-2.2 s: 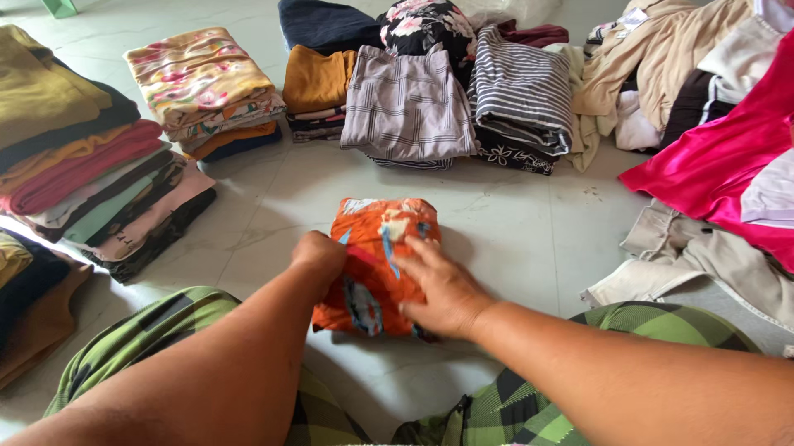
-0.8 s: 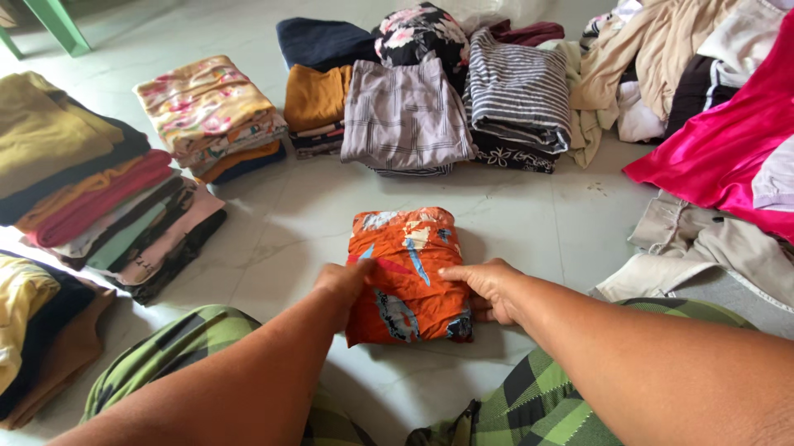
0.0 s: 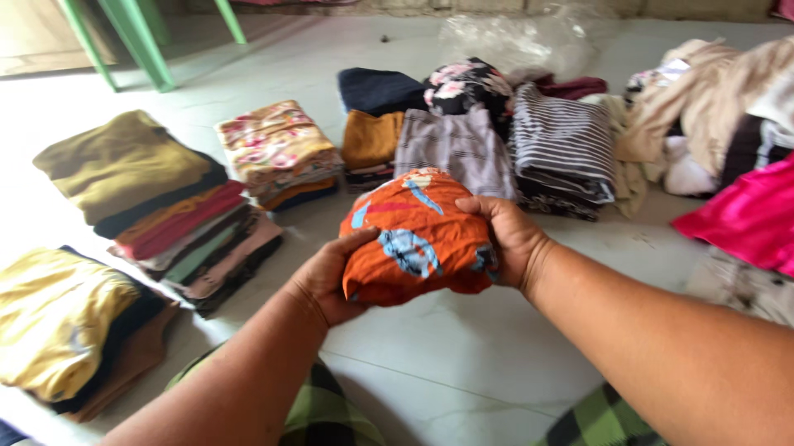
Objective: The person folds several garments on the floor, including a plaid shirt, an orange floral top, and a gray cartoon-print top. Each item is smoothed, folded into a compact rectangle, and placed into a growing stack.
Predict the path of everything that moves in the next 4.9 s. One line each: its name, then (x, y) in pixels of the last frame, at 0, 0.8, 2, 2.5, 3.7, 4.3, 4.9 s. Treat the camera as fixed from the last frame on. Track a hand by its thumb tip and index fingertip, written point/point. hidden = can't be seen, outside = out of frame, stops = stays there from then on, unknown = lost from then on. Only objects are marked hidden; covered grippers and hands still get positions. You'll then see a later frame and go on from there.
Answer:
orange floral top: (416, 235) (271, 122) (263, 140) stops
left hand: (375, 228)/(407, 234) (252, 114)/(254, 136) (420, 273)/(423, 263) (596, 278)/(598, 282) (758, 280)/(757, 286) (759, 244)/(757, 252) (708, 229)/(707, 241)
right hand: (456, 201)/(420, 208) (428, 237)/(426, 249) (520, 239)/(508, 248) (767, 284)/(749, 289) outside outside outside

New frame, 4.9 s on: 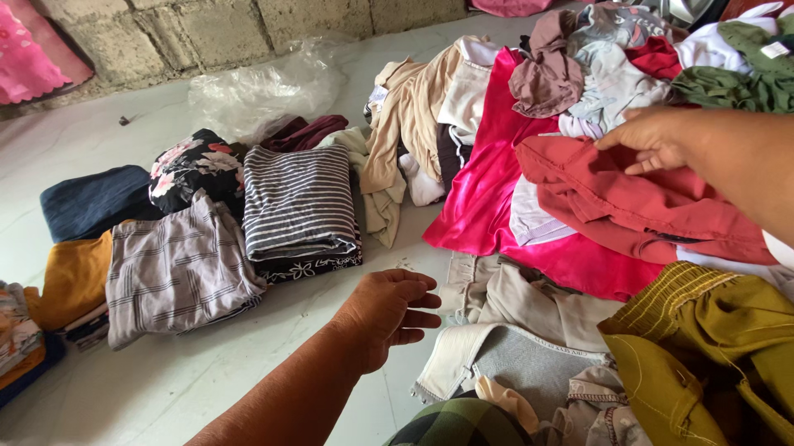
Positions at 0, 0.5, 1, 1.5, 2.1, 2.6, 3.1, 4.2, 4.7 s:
gray cartoon-print top: (617, 89) (574, 99) (315, 434) outside outside outside outside outside outside
left hand: (421, 284)/(433, 287) (418, 304)/(429, 308) (298, 354)/(326, 360) (81, 419)/(113, 408) outside outside outside outside/(70, 426) outside
right hand: (599, 145)/(628, 116) (515, 177)/(511, 177) outside outside/(179, 426) (118, 329)/(119, 347) outside (281, 367)/(263, 379) outside outside/(179, 434)

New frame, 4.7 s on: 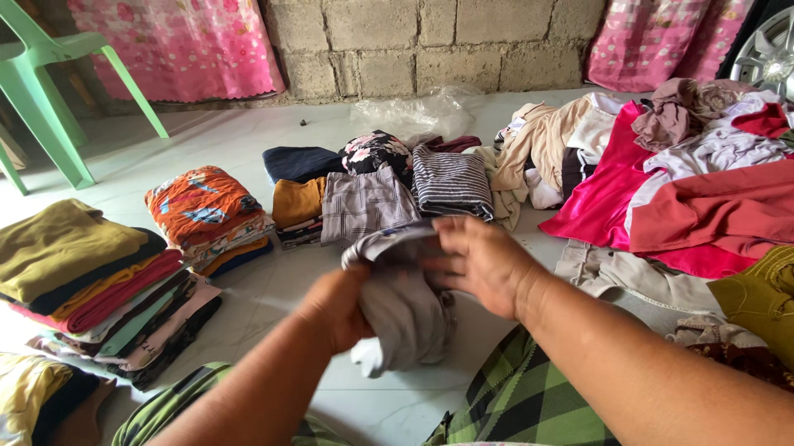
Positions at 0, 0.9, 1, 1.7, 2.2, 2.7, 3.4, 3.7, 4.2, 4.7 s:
gray cartoon-print top: (401, 301) (412, 329) (412, 316) (420, 328) (401, 317) (405, 337) (430, 305) (418, 311) (419, 333) (413, 327)
left hand: (373, 265)/(398, 272) (412, 285)/(417, 280) (383, 253)/(395, 270) (438, 289)/(424, 276) (387, 243)/(399, 254) (429, 264)/(420, 277) (295, 286)/(272, 283) (401, 334)/(391, 347) (373, 266)/(390, 270) (339, 269)/(357, 266)
right hand: (441, 240)/(435, 232) (462, 216)/(438, 225) (464, 225)/(446, 231) (467, 222)/(444, 239) (433, 254)/(430, 264) (443, 244)/(439, 247) (506, 207)/(488, 213) (467, 212)/(449, 224) (419, 278)/(424, 288) (477, 257)/(472, 261)

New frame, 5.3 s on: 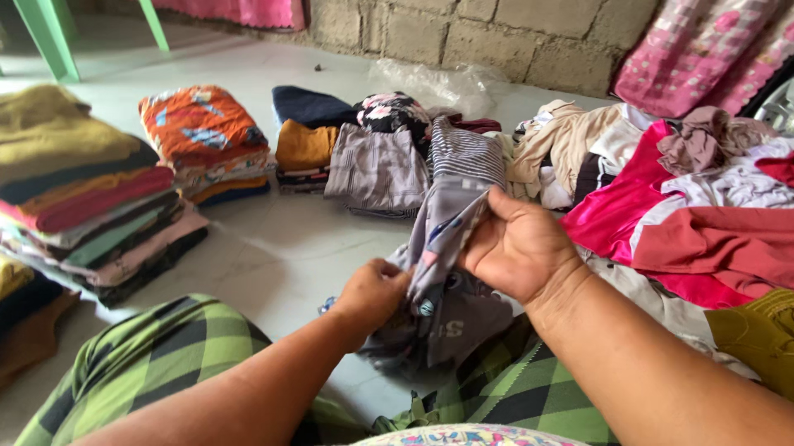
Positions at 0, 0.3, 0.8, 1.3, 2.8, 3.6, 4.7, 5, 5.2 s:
gray cartoon-print top: (437, 287) (418, 315) (405, 317) (407, 259) (399, 317) (393, 307) (417, 300) stops
left hand: (409, 277)/(398, 281) (368, 251)/(373, 258) (369, 228)/(396, 241) (294, 220)/(286, 216) (399, 249)/(387, 236) (371, 228)/(379, 232) (404, 262)/(394, 270) (413, 268)/(403, 261) (396, 244)/(401, 256)
right hand: (493, 189)/(454, 193) (517, 216)/(490, 218) (423, 267)/(422, 267) (511, 191)/(494, 194) (418, 232)/(417, 232) (427, 251)/(431, 253) (468, 187)/(455, 196) (470, 193)/(459, 201) (477, 194)/(466, 205)

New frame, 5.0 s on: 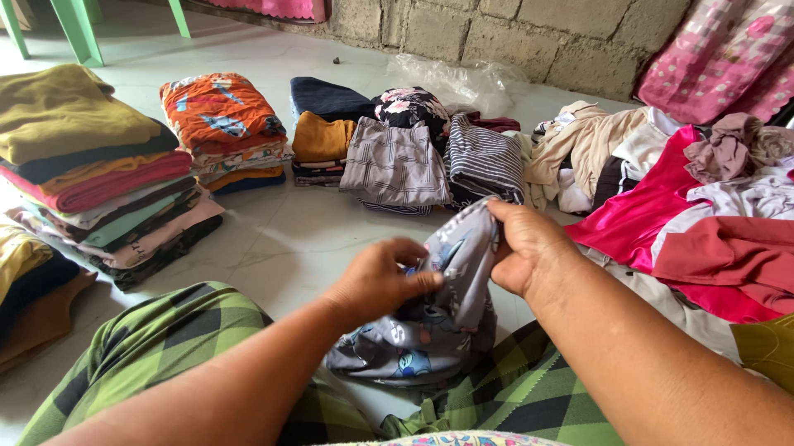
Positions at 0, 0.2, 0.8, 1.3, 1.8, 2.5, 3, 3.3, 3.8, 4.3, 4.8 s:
gray cartoon-print top: (428, 310) (429, 306) (402, 324) (405, 313) (391, 316) (415, 314) (425, 312) (431, 317) (405, 323) (398, 314) (413, 282)
left hand: (430, 272)/(420, 264) (413, 247)/(418, 259) (366, 225)/(383, 236) (372, 214)/(394, 230) (352, 220)/(386, 230) (385, 219)/(374, 224) (362, 226)/(364, 236) (436, 269)/(430, 274) (378, 220)/(415, 244) (361, 204)/(397, 218) (394, 285)/(402, 267)
right hand: (491, 199)/(478, 206) (498, 200)/(486, 211) (429, 289)/(435, 292) (446, 260)/(441, 261) (412, 280)/(416, 272) (490, 214)/(477, 216) (518, 224)/(502, 229) (495, 221)/(477, 231) (423, 269)/(431, 259) (412, 295)/(418, 266) (491, 180)/(449, 189)

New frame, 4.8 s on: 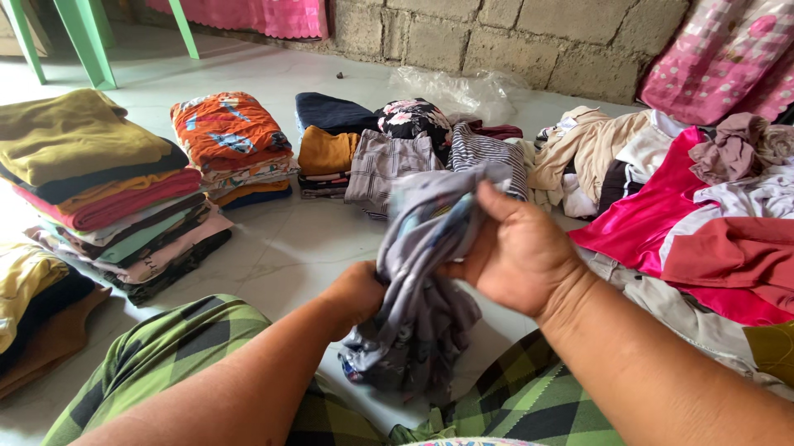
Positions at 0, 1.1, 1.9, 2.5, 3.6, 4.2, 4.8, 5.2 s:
gray cartoon-print top: (416, 285) (418, 310) (408, 330) (406, 326) (422, 301) (416, 326) (421, 328) (423, 314)
left hand: (397, 289)/(405, 271) (359, 218)/(365, 230) (379, 221)/(389, 232) (369, 202)/(383, 214) (381, 230)/(389, 237) (372, 224)/(405, 243) (428, 244)/(423, 254) (351, 223)/(362, 231)
right hand: (490, 182)/(448, 191) (492, 202)/(489, 203) (424, 305)/(432, 283) (441, 279)/(448, 256) (497, 210)/(478, 204) (438, 282)/(442, 254) (461, 241)/(452, 249) (534, 227)/(531, 231)

